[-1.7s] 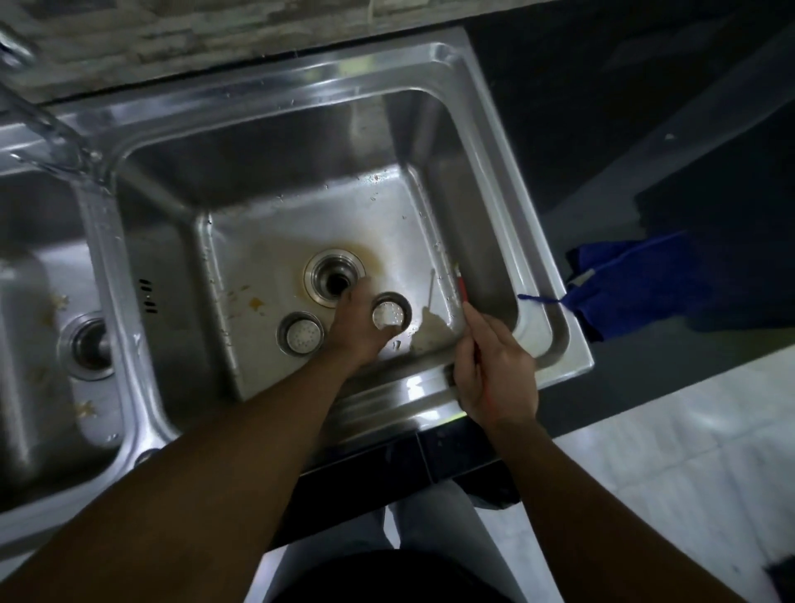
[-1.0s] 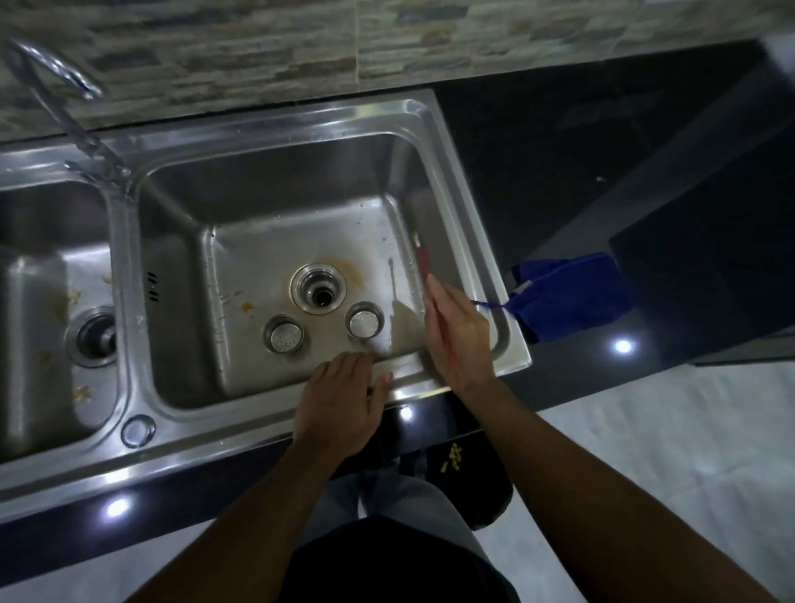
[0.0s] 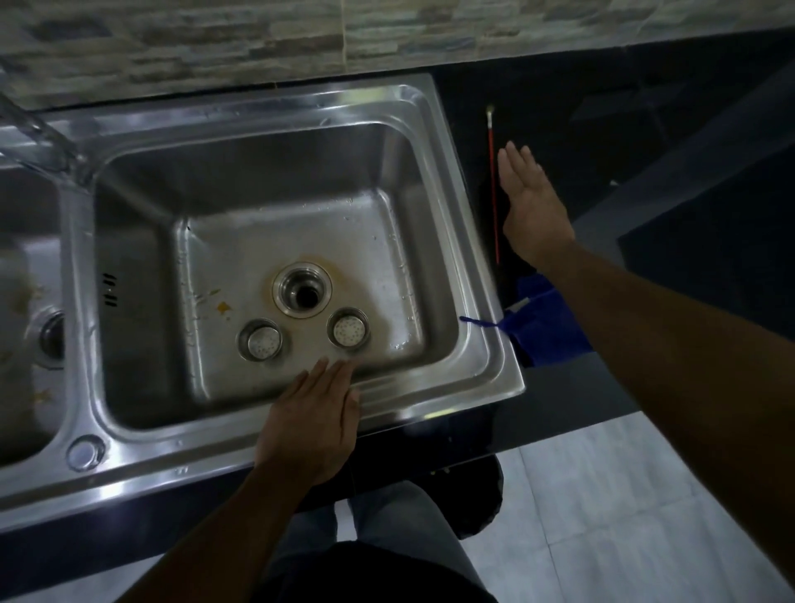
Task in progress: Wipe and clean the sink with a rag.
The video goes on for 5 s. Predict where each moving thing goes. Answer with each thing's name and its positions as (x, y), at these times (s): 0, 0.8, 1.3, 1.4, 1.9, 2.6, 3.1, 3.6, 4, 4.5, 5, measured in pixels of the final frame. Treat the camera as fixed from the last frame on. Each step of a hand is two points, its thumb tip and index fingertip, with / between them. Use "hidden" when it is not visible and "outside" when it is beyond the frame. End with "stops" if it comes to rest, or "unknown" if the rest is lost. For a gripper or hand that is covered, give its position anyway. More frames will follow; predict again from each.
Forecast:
blue cleaning rag: (547, 326) (582, 326) (518, 360) (485, 391) (200, 447) outside outside outside outside outside outside
left hand: (353, 392)/(348, 362) (353, 390)/(348, 365) (465, 380)/(444, 294) (453, 378)/(439, 300) (177, 400)/(196, 383) outside outside outside outside outside outside
right hand: (516, 214)/(509, 151) (576, 346)/(561, 287) (505, 332)/(494, 302) (474, 350)/(459, 319) (206, 421)/(204, 390) (86, 408)/(36, 346) (72, 284)/(45, 230) (82, 272)/(44, 227) (4, 251)/outside outside (48, 222)/(12, 157)

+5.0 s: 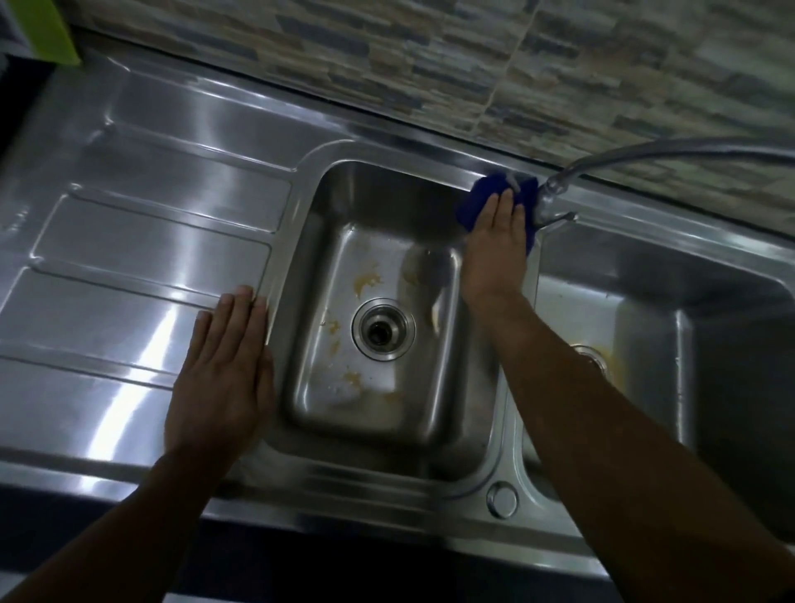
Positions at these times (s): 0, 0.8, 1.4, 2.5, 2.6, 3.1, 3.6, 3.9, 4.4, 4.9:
blue cleaning rag: (499, 206) (342, 200) (265, 216) (284, 452) (330, 460) (453, 468) (425, 347) (420, 262) (353, 233) (415, 249)
left hand: (266, 351)/(257, 304) (248, 356)/(247, 306) (154, 412)/(133, 357) (154, 432)/(131, 374) (176, 441)/(158, 384) (264, 446)/(236, 378) (266, 306)/(261, 258) (267, 280)/(265, 239) stops
right hand: (481, 250)/(502, 193) (344, 238)/(329, 195) (273, 249)/(261, 203) (306, 487)/(263, 451) (348, 507)/(307, 473) (475, 526)/(434, 496) (445, 332)/(432, 314) (401, 292)/(426, 259) (325, 265)/(333, 236) (387, 272)/(408, 242)

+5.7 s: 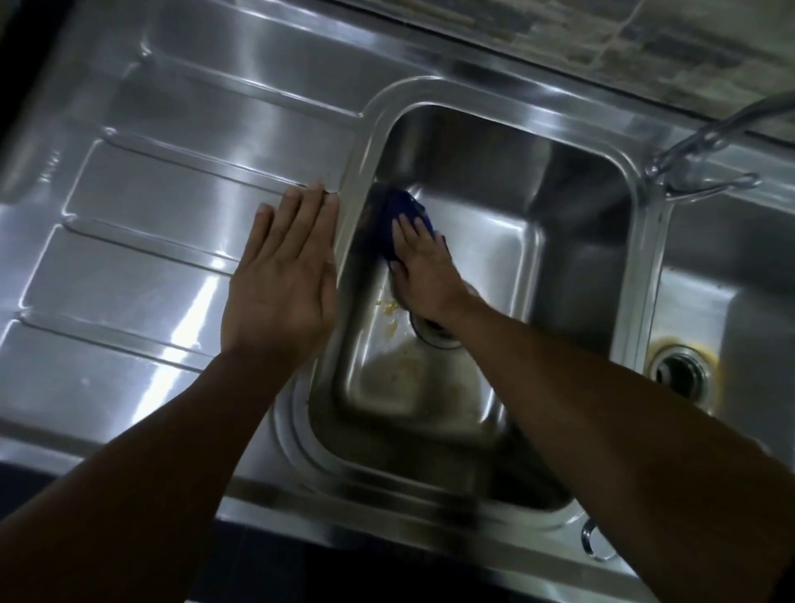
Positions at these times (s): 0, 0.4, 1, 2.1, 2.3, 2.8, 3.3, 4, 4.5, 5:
blue cleaning rag: (402, 224) (368, 375) (421, 395) (432, 400) (475, 393) (468, 218) (510, 315) (539, 452) (787, 352) (621, 266)
left hand: (331, 253)/(327, 195) (327, 256)/(325, 196) (330, 256)/(328, 197) (327, 256)/(327, 198) (330, 256)/(326, 196) (329, 253)/(326, 196) (326, 256)/(326, 200) (435, 385)/(439, 349) (642, 323)/(615, 288) (673, 268)/(642, 217)
right hand: (399, 263)/(401, 223) (389, 395)/(359, 378) (443, 421)/(410, 399) (440, 416)/(412, 399) (462, 412)/(455, 398) (456, 255)/(465, 215) (508, 307)/(505, 292) (560, 438)/(532, 425) outside (578, 306)/(597, 266)

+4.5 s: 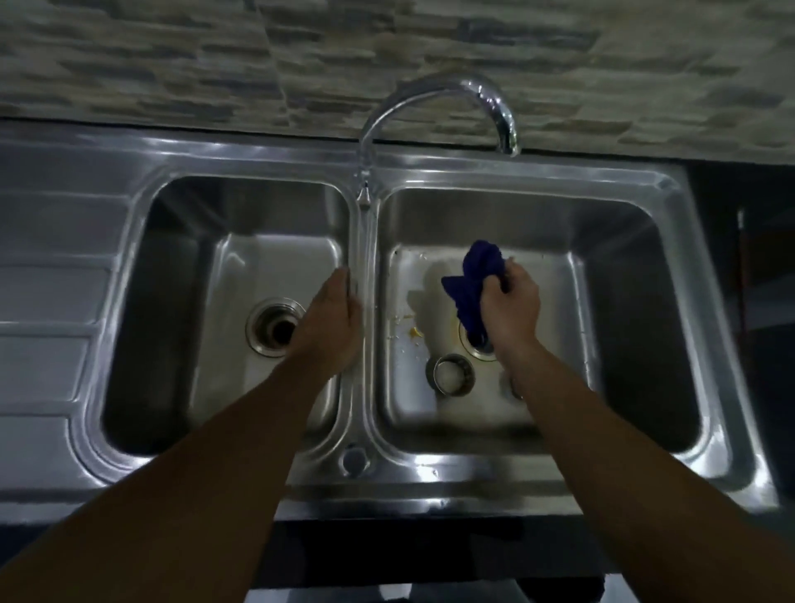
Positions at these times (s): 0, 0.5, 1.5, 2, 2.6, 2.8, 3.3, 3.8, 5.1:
blue cleaning rag: (476, 288) (408, 257) (432, 264) (543, 283) (480, 267) (535, 270) (431, 274) (453, 266) (582, 175)
left hand: (354, 294)/(347, 275) (374, 251)/(352, 220) (386, 262)/(376, 224) (378, 266)/(376, 228) (379, 264)/(377, 228) (377, 265)/(376, 228) (380, 264)/(377, 225) (382, 263)/(377, 227) (384, 258)/(371, 225)
right hand: (494, 285)/(483, 271) (384, 296)/(390, 261) (434, 290)/(423, 254) (519, 309)/(533, 270) (479, 286)/(467, 256) (521, 301)/(530, 260) (434, 310)/(426, 273) (449, 297)/(450, 262) (550, 208)/(575, 169)

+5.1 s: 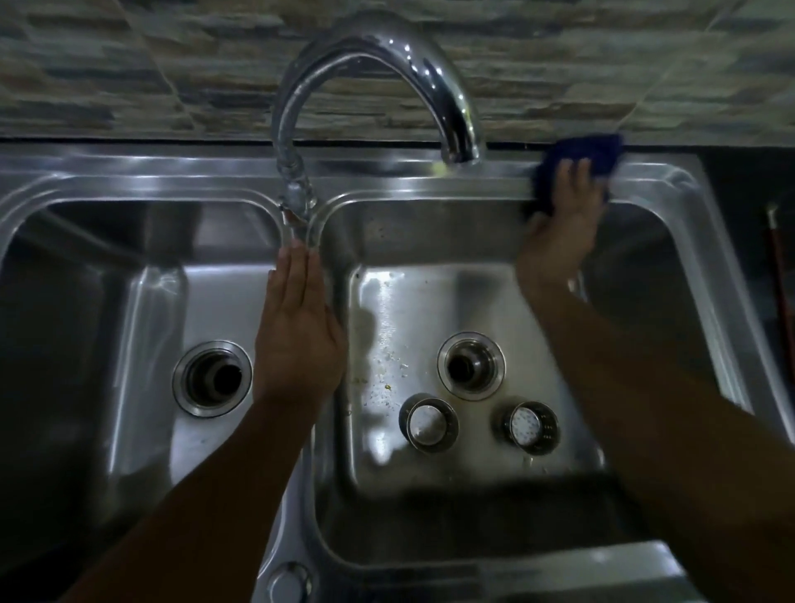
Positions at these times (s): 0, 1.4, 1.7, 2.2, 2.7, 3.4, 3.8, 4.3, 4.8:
blue cleaning rag: (576, 172) (744, 507) (465, 588) (275, 288) (368, 408) (442, 287) (559, 340) (532, 292) (586, 418)
left hand: (323, 298)/(307, 253) outside/(226, 553) outside/(208, 561) outside/(219, 544) (267, 421)/(255, 363) (312, 346)/(285, 299) (314, 348)/(294, 299) (327, 350)/(312, 300) (504, 442)/(511, 381)
right hand: (538, 215)/(567, 164) (777, 573)/(745, 509) outside/(459, 554) (259, 348)/(248, 283) (398, 407)/(397, 372) (424, 334)/(430, 280) (572, 394)/(546, 335) (529, 345)/(520, 291) (605, 454)/(581, 427)

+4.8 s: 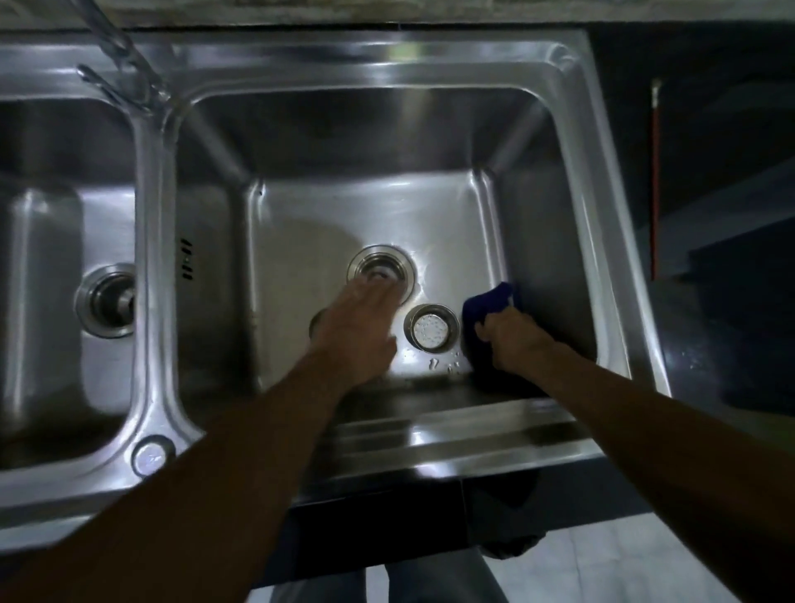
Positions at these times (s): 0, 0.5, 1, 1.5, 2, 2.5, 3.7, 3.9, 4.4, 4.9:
blue cleaning rag: (488, 320) (487, 305) (484, 296) (483, 293) (431, 278) (480, 208) (459, 294) (417, 299) (394, 327) (374, 323)
metal drain strainer basket: (431, 328) (422, 306) (410, 209) (422, 208) stops
metal drain strainer basket: (319, 326) (319, 326) (319, 326) (319, 326) (319, 326) (319, 326) (319, 326) (319, 326) (340, 332) (299, 233)
left hand: (392, 338)/(402, 282) (431, 339)/(427, 282) (419, 237)/(405, 173) (433, 236)/(411, 165) (254, 242)/(240, 206) (222, 261)/(221, 226) (213, 260)/(221, 231) (215, 265)/(219, 229) (339, 362)/(340, 292) (313, 267)/(290, 205)
right hand: (501, 350)/(486, 330) (486, 316)/(479, 301) (479, 320)/(474, 293) (479, 320)/(475, 298) (425, 319)/(416, 275) (469, 244)/(473, 197) (480, 330)/(448, 288) (435, 336)/(404, 292) (416, 354)/(375, 333) (398, 359)/(357, 325)

